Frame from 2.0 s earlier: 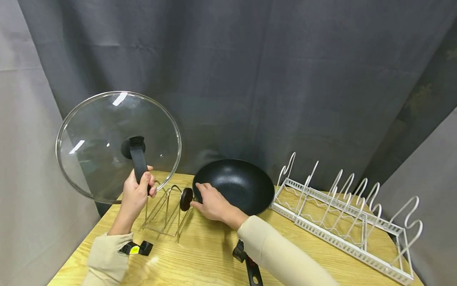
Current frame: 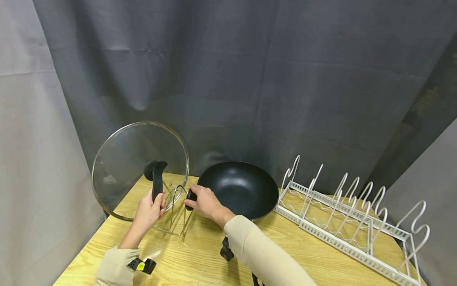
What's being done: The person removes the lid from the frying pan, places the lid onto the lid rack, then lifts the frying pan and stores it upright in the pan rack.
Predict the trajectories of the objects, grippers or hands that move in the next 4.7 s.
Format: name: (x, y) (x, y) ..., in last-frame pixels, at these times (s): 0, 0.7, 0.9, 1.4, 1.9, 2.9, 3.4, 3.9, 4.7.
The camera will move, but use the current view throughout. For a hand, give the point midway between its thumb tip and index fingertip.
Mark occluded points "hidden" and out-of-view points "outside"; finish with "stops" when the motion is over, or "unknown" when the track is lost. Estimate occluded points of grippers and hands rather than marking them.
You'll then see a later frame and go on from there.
glass lid with black handle: (141, 172) (146, 179) (147, 180) (149, 180) (149, 181) (147, 185) stops

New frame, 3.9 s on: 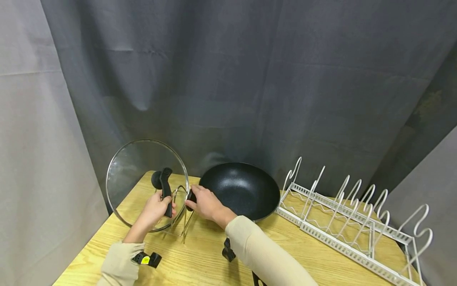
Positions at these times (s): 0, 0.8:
left hand: (180, 194) (170, 187)

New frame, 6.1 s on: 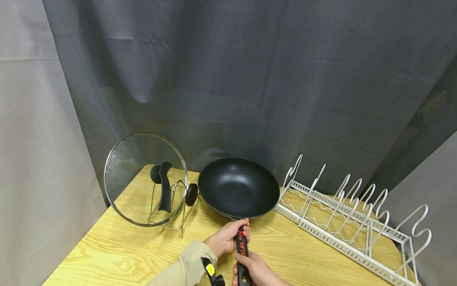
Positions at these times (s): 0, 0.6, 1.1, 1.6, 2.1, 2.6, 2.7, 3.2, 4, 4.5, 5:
black frying pan: (239, 189) (239, 189) (238, 189) (238, 189) (238, 187) (238, 179) (238, 178) (239, 172) (237, 164) (235, 159) (234, 155)
left hand: (254, 219) (252, 220) (255, 220) (255, 221) (256, 220) (256, 215) (256, 214) (254, 207) (254, 205) (255, 203) (259, 203)
right hand: (241, 253) (235, 252) (238, 256) (241, 260) (241, 260) (241, 256) (241, 256) (242, 254) (244, 253) (244, 248) (248, 245)

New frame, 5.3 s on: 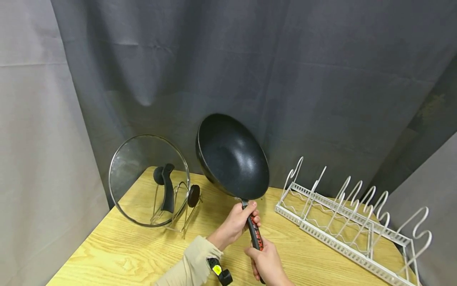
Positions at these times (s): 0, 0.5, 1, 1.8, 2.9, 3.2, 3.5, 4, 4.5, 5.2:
black frying pan: (233, 158) (234, 156) (237, 146) (248, 140) (273, 134) (279, 137) (286, 139) (297, 141) (301, 148) (311, 156)
left hand: (261, 204) (262, 202) (268, 201) (275, 203) (290, 205) (294, 207) (297, 209) (306, 213) (311, 217) (314, 221)
right hand: (253, 247) (255, 246) (258, 244) (259, 242) (268, 242) (273, 243) (275, 243) (281, 247) (287, 249) (288, 248)

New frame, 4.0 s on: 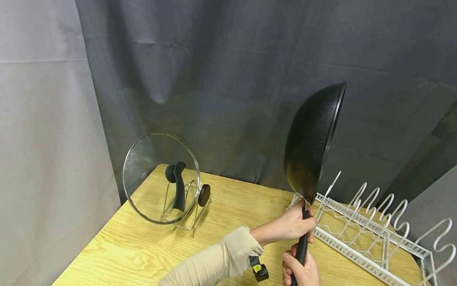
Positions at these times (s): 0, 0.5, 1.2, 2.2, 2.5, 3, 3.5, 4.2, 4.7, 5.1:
black frying pan: (312, 144) (317, 151) (326, 159) (336, 171) (334, 176) (331, 181) stops
left hand: (319, 218) (325, 223) (328, 227) (331, 231) (330, 232) (329, 234) (327, 234) (327, 231) (329, 226) (328, 225)
right hand: (293, 252) (299, 254) (300, 254) (300, 257) (299, 258) (299, 260) (300, 259) (299, 253) (301, 250) (301, 247)

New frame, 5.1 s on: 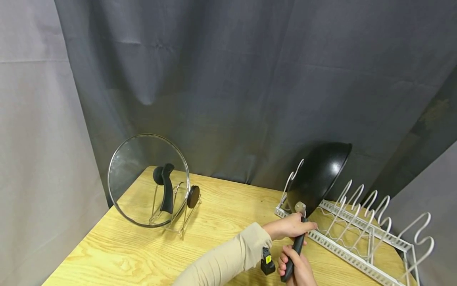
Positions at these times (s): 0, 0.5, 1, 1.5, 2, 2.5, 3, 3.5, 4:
left hand: (316, 223) (317, 220) (316, 222) (314, 225) (312, 227) (311, 228) stops

